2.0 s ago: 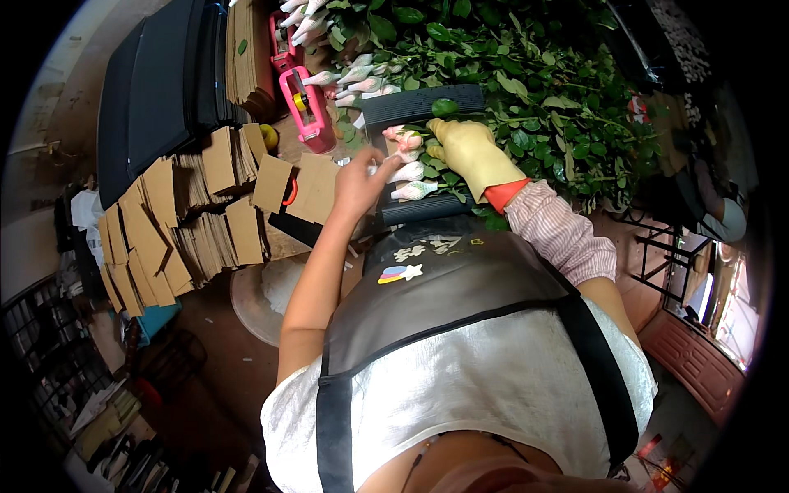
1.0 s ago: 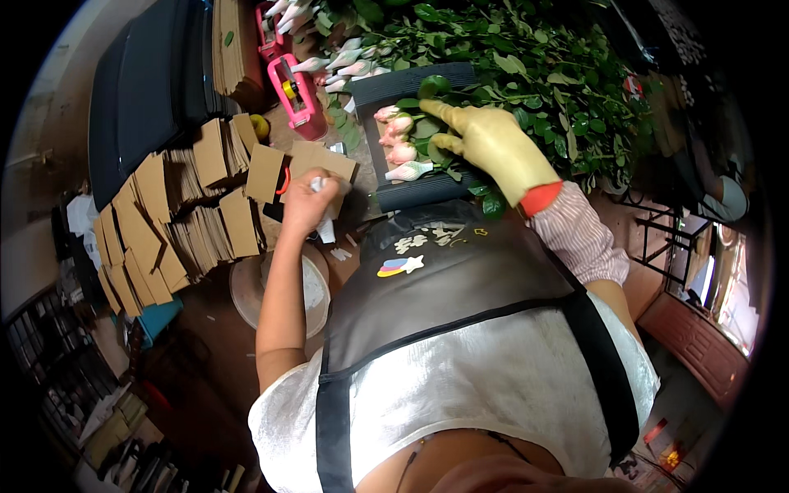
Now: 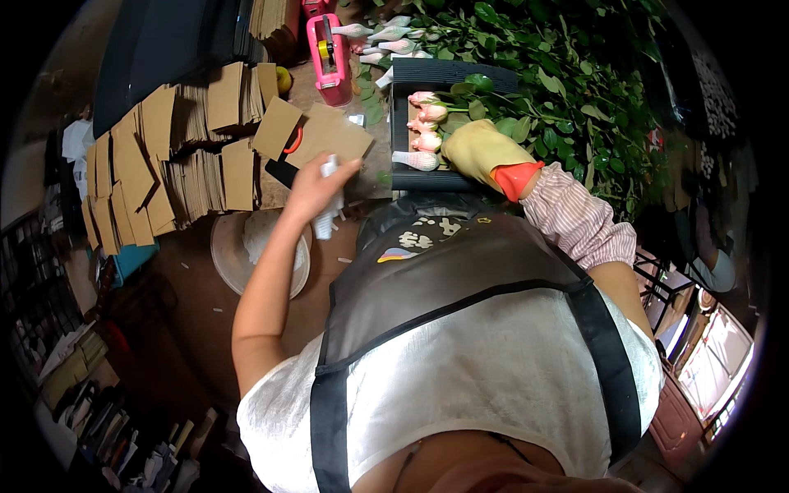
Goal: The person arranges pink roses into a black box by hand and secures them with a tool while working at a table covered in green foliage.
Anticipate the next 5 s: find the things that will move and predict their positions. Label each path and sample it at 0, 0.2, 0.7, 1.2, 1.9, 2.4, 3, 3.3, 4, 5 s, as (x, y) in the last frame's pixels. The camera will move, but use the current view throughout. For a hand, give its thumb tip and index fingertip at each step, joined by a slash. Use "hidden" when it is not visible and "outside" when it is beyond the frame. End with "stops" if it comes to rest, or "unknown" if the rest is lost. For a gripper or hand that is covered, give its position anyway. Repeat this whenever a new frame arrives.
white mesh bud sleeve: (329, 169) (386, 152) hidden hidden hidden hidden hidden hidden hidden hidden
left hand: (358, 162)/(343, 175) (408, 152)/(390, 167) (329, 201)/(317, 184) (406, 161)/(406, 109) (428, 168)/(404, 110) (427, 150)/(410, 112) (431, 138)/(420, 123) (428, 134)/(407, 109) (425, 121)/(414, 108) (426, 131)/(414, 115)
right hand: (467, 164)/(459, 162) (464, 160)/(459, 158) (455, 158)/(451, 157) (455, 161)/(449, 158) (437, 149)/(448, 143) (446, 130)/(450, 124) (448, 143)/(445, 126) (444, 113)/(446, 109) (444, 106)/(454, 104) (447, 122)/(440, 104)

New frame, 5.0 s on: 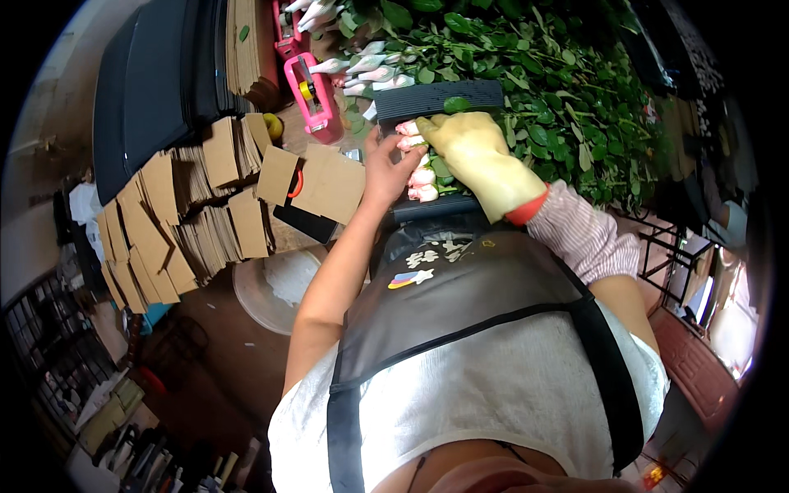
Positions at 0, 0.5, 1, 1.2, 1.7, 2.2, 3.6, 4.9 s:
bunch of pink roses: (418, 160) (422, 187) (412, 126) (412, 135) (411, 156) hidden hidden hidden
black corrugated wrapping sheet: (441, 150) (441, 150) (441, 150) (441, 150) (441, 150) (441, 150) (452, 162) (435, 161)
brown cardboard piece: (332, 182) (332, 182) (326, 188) (306, 152) (432, 154) (429, 158) (420, 126) hidden
black metal stapler: hidden hidden hidden (344, 189) hidden hidden hidden (359, 165)
left hand: (422, 155)/(408, 140) (427, 146)/(418, 121) (421, 139)/(410, 118) (429, 137)/(413, 113) (380, 139)/(376, 135) (438, 186)/(423, 127) (429, 176)/(440, 157) (372, 185)/(365, 162)
right hand: (441, 145)/(432, 127) (383, 150)/(379, 132) (333, 166)/(331, 164) (329, 144)/(320, 134) (448, 147)/(450, 151) (443, 152)/(463, 147) (432, 94)/(421, 59) (460, 162)/(434, 135)

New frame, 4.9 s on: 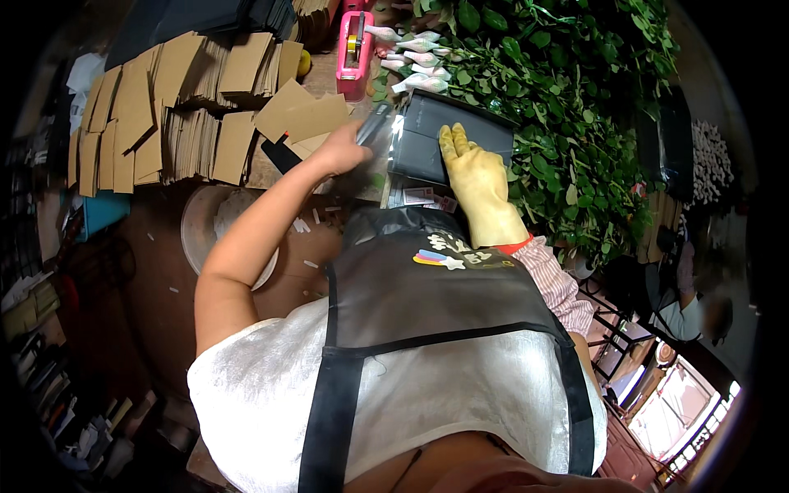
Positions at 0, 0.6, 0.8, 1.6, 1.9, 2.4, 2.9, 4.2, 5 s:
black metal stapler: (370, 128) (390, 125) (367, 129) (371, 151) (374, 140) (371, 109) (367, 100) (451, 231) (383, 270)
left hand: (372, 153)/(372, 132) (368, 144)/(367, 125) (372, 161)/(362, 138) (358, 144)/(360, 139) (380, 152)/(382, 146) (369, 94)/(371, 89) (375, 91)/(382, 87) (441, 234)/(438, 229) (384, 231)/(398, 251)
right hand: (464, 162)/(449, 130) (466, 160)/(452, 129) (466, 160)/(452, 129) (472, 157)/(454, 128) (473, 162)/(456, 131) (472, 164)/(456, 132) (463, 161)/(450, 132) (471, 237)/(460, 217) (427, 218)/(423, 192)

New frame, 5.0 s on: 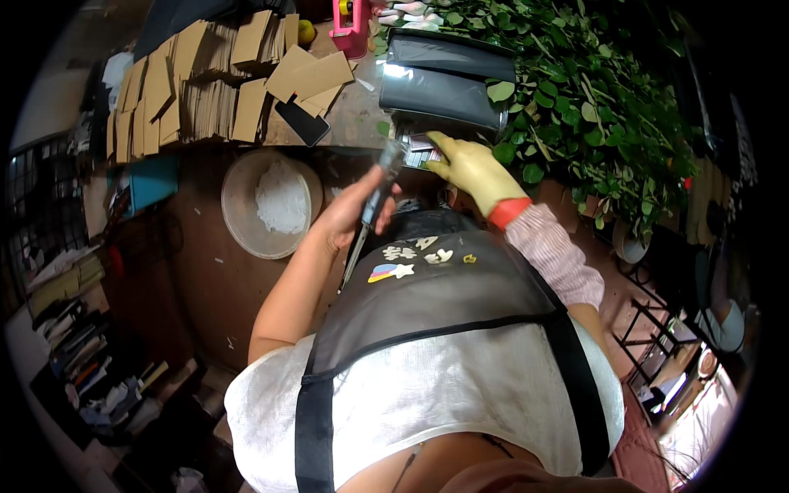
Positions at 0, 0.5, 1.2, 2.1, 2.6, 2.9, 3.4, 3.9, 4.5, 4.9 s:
black metal stapler: (374, 207) (317, 177) (341, 184) (352, 190) (365, 178) (368, 174) (373, 179) (379, 182) (381, 183) (367, 181)
strip of staples: hidden (413, 148) (413, 148) (406, 155) (393, 162) (390, 167) (388, 150) (397, 155) (399, 159) (381, 151)
small staple box: (422, 144) (439, 154) (453, 151) stops
left hand: (377, 168)/(397, 193) (315, 134)/(340, 146) (344, 145)/(359, 158) (370, 156)/(375, 161) (391, 161)/(393, 155) (391, 162)/(389, 154) (392, 178)/(390, 165) (400, 183)/(396, 173) (404, 186)/(400, 173) (390, 174)/(387, 165)
right hand: (435, 164)/(432, 139) (453, 164)/(463, 146) (413, 168)/(429, 145) (412, 162)/(424, 161) (400, 174)/(405, 170) (398, 164)/(397, 169) (408, 139)/(411, 134) (412, 143)/(423, 136) (412, 142)/(426, 134) (396, 170)/(409, 176)

